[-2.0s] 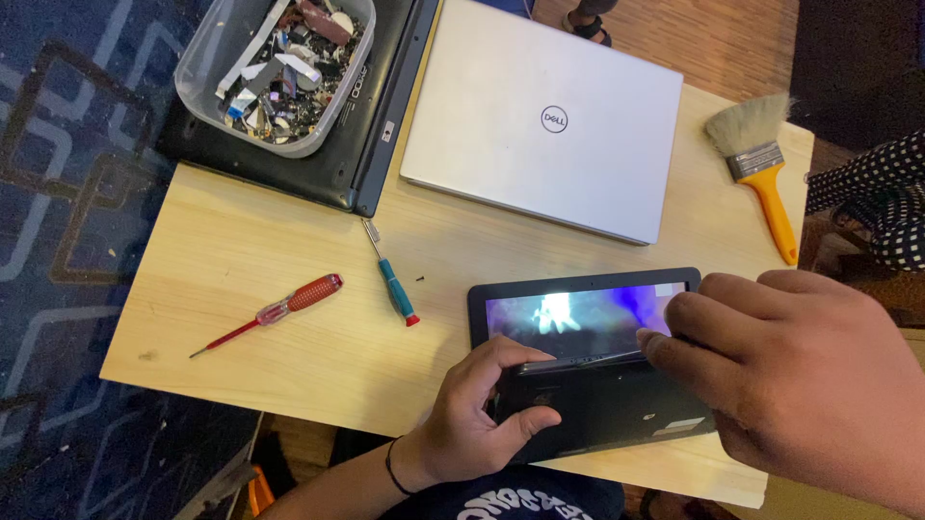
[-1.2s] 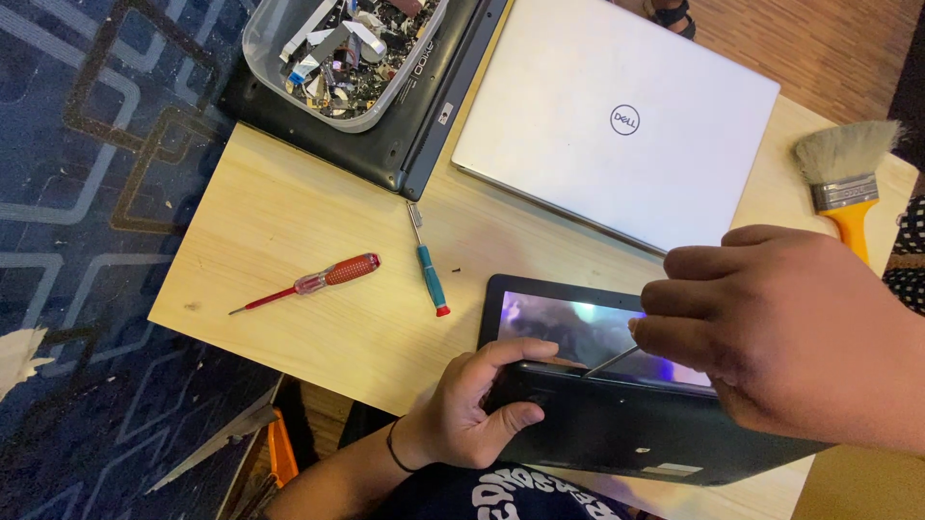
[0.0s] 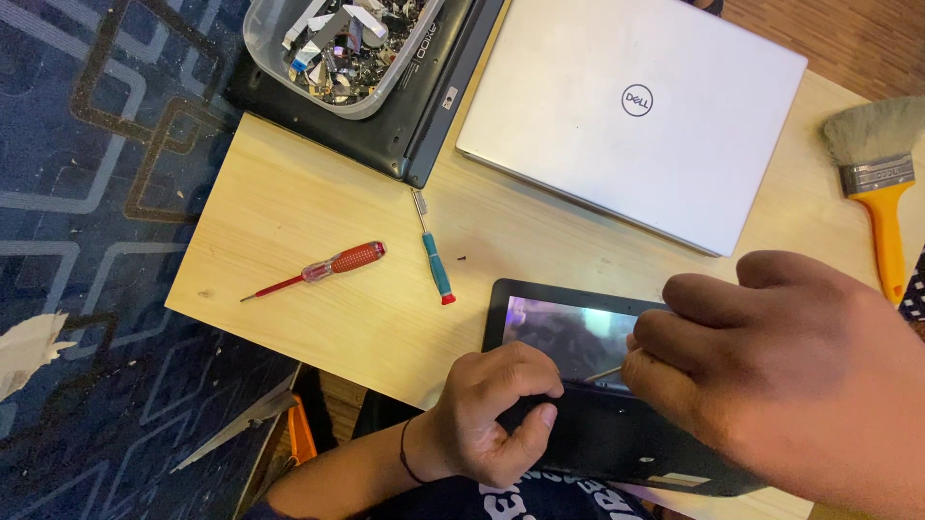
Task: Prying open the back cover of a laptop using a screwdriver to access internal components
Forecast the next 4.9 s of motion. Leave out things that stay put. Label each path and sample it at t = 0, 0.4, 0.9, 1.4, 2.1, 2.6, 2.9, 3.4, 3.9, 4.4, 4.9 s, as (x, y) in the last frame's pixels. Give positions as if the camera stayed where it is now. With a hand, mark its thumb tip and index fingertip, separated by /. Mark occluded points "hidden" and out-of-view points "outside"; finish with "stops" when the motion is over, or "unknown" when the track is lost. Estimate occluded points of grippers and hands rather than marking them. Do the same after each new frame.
small black laptop: (622, 412) (618, 422) (658, 432) (621, 427) (648, 444) (690, 443) (695, 445) (729, 464) (736, 471) (732, 473) (711, 477)
teal screwdriver with red cap: (617, 371) (620, 368) (624, 365) (638, 389) (648, 413) (656, 375) (690, 391) (685, 392) (701, 388) (757, 411) (764, 413)
left hand: (549, 408)/(555, 393) (550, 403)/(556, 385) (552, 435)/(572, 412) (551, 428)/(575, 404) (566, 441)/(593, 423) (609, 451)/(611, 401) (614, 445)/(613, 400) (629, 455)/(615, 409) (646, 452)/(616, 411) (635, 447)/(613, 411) (638, 465)/(606, 426)
right hand: (645, 370)/(680, 370) (645, 365)/(660, 375) (676, 355)/(664, 361) (665, 390)/(691, 393) (707, 426)/(694, 414) (733, 384)/(714, 380) (745, 408)/(727, 387) (733, 398)/(722, 400) (771, 402)/(742, 385) (846, 439)/(827, 426) (782, 444)/(792, 470)

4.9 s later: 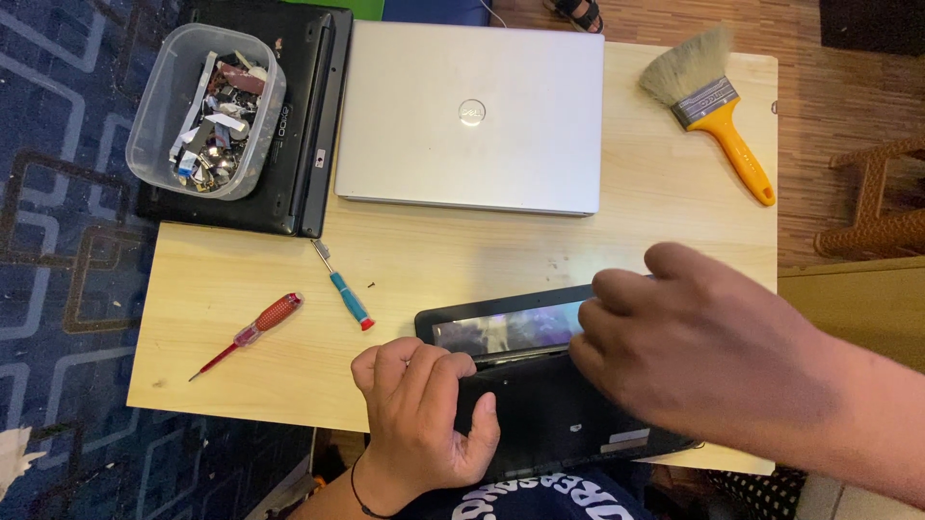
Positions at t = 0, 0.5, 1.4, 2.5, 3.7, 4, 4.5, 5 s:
small black laptop: (556, 390) (587, 398) (574, 392) (575, 416) (585, 434) (586, 422) (569, 376) (550, 360)
teal screwdriver with red cap: (617, 327) (620, 326) (581, 331) (572, 294) (611, 319) (741, 327) (740, 375) (735, 307)
left hand: (486, 397)/(467, 376) (501, 403)/(482, 381) (468, 308)/(448, 333) (534, 339)/(516, 339) (549, 333)/(526, 351) (545, 327)/(527, 344) (529, 273)/(506, 306) (500, 249)/(489, 279)
right hand: (612, 344)/(625, 363) (665, 311)/(654, 318) (621, 324)/(614, 321) (581, 295)/(580, 299) (665, 316)/(646, 315) (731, 363)/(727, 313) (690, 360)/(691, 335) (700, 305)/(730, 257)

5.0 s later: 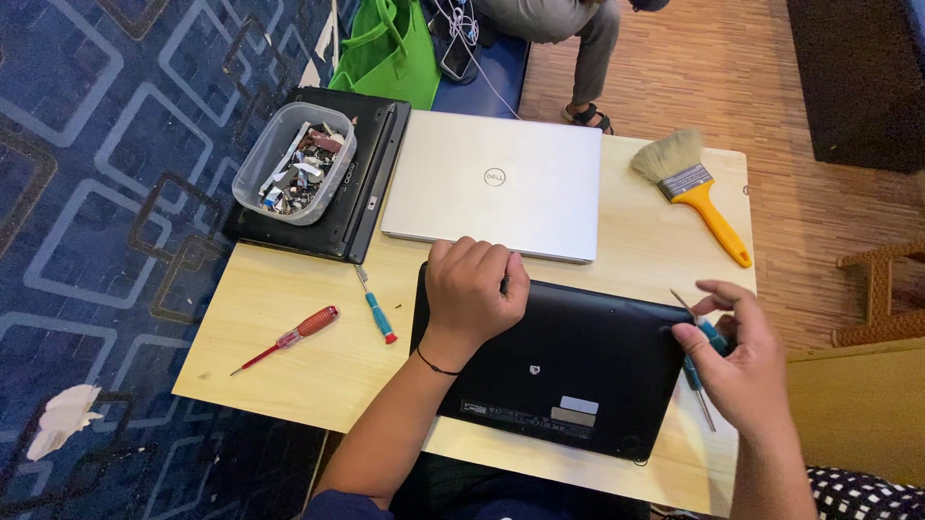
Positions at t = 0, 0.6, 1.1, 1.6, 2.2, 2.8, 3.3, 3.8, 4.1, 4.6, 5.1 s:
teal screwdriver with red cap: (707, 329) (563, 266) (555, 262) (550, 258) (543, 262) (545, 269) (568, 278) (569, 282) (571, 280) (534, 281) (537, 280)
left hand: (509, 256)/(499, 279) (506, 252)/(494, 277) (511, 255)/(498, 274) (511, 255)/(498, 273) (514, 257)/(501, 275) (526, 277)/(509, 284) (528, 277)/(509, 290) (521, 276)/(504, 296) (521, 278)/(504, 298) (518, 271)/(506, 289) (515, 272)/(504, 286)
right hand: (678, 328)/(699, 287) (568, 258)/(570, 258) (563, 252)/(581, 255) (551, 246)/(577, 248) (534, 260)/(558, 257) (535, 264)/(552, 262) (559, 277)/(584, 274) (565, 274)/(587, 278) (566, 273)/(586, 276) (523, 277)/(546, 276) (527, 273)/(546, 271)

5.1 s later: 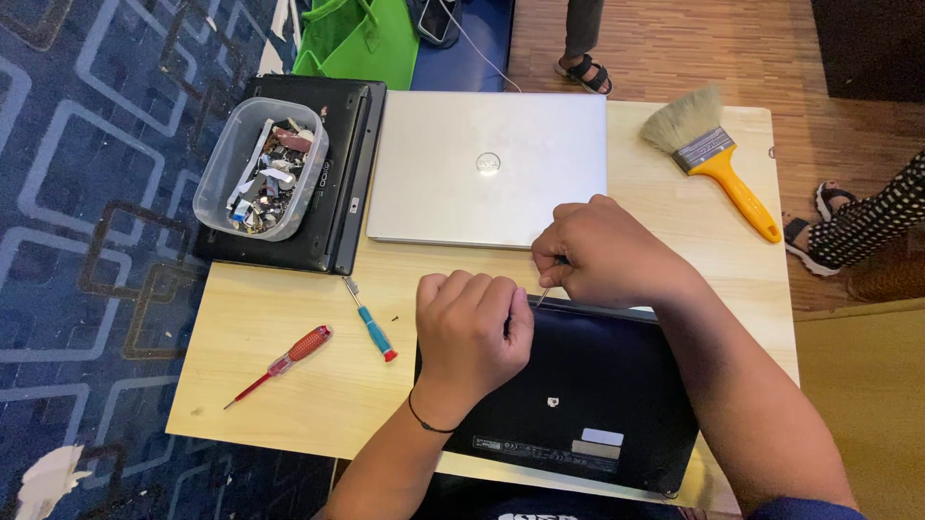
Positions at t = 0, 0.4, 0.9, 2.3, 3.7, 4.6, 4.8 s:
small black laptop: (556, 393) (556, 398) (563, 400) (566, 427) (552, 411) (545, 405) (542, 408)
teal screwdriver with red cap: (545, 293) (546, 295) (557, 304) (595, 328) (610, 288) (612, 258) (612, 258)
teal screwdriver with red cap: (727, 393) (727, 393) (727, 393) (727, 393) hidden (784, 339) (701, 343)
left hand: (519, 294)/(508, 309) (451, 298)/(444, 321) (472, 285)/(454, 317) (488, 288)/(463, 326) (444, 309)/(449, 309) (569, 432)/(600, 361) (583, 433)/(598, 357)
right hand: (532, 286)/(553, 281) (535, 284)/(553, 283) (561, 294)/(575, 295) (597, 319)/(609, 319) (619, 290)/(615, 283) (812, 319)/(844, 317) (719, 331)/(739, 320)

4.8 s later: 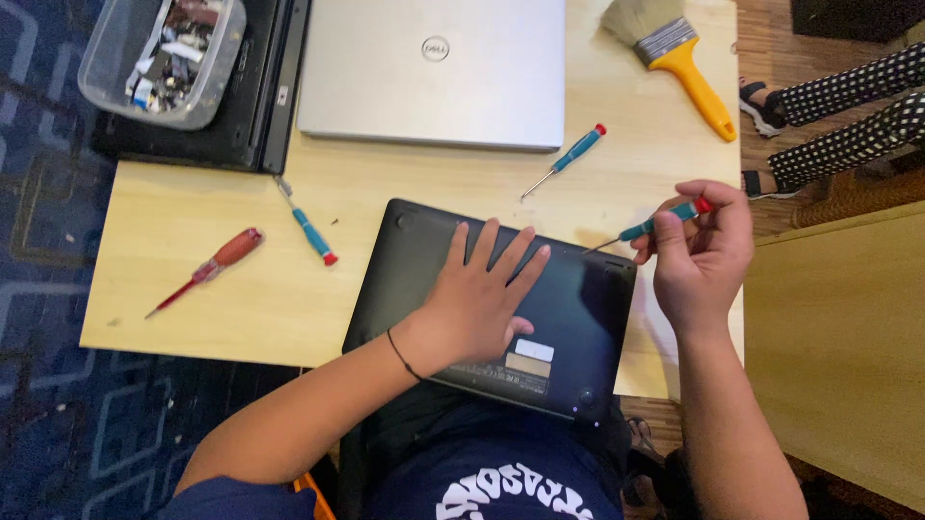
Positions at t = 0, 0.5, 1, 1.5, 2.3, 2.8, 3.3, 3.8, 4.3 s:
teal screwdriver with red cap: (647, 227) (610, 237) (571, 242) (586, 248) (596, 248) stops
left hand: (530, 331)/(546, 252) (540, 325)/(546, 250) (536, 327)/(552, 226) (537, 319)/(543, 222) (540, 244)/(560, 223) (536, 273)/(560, 234) (539, 271)/(555, 234) stops
right hand: (665, 209)/(686, 194) (600, 226)/(623, 217) (575, 231)/(620, 243) (603, 259)/(617, 254) (600, 266)/(557, 239) (625, 255)/(600, 246) (608, 253)/(609, 256) (617, 241)/(641, 257) (606, 253)/(637, 272)

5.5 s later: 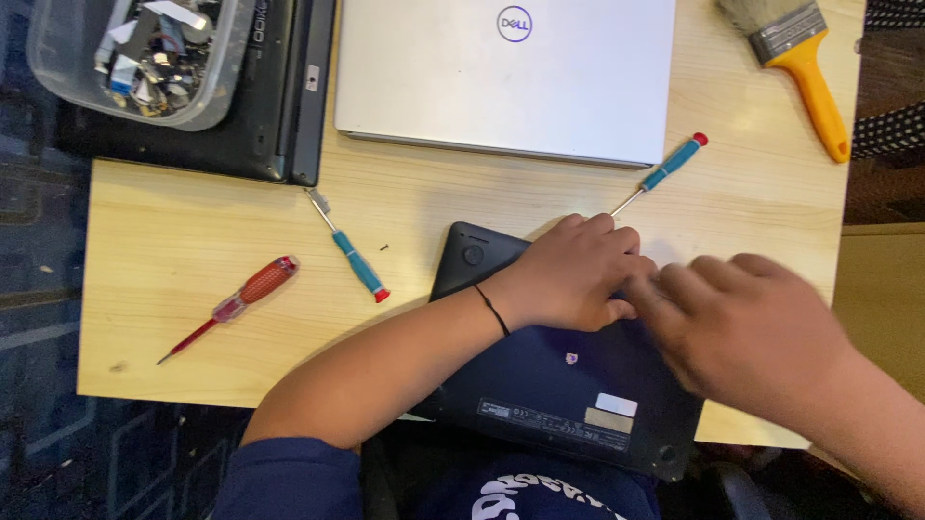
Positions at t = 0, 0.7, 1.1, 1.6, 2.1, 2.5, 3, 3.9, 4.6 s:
teal screwdriver with red cap: hidden (712, 217) (738, 230) stops
red tester screwdriver: (230, 308) (230, 308) (242, 306) (789, 310) (757, 309) (727, 293) (683, 298) hidden (728, 279)
left hand: (632, 314)/(648, 277) (472, 277)/(471, 254) (248, 328)/(234, 310) (689, 277)/(710, 248) (614, 289)/(622, 269) (611, 289)/(615, 265) (609, 289)/(610, 265) (679, 295)/(670, 294) (745, 310)/(740, 277)
right hand: (650, 329)/(640, 280) (710, 231)/(715, 207) (723, 247)/(734, 211) (797, 345)/(783, 306) (764, 327)/(745, 305) (740, 299)/(785, 309) (734, 332)/(745, 351) (708, 310)/(699, 313) (727, 302)/(744, 264)

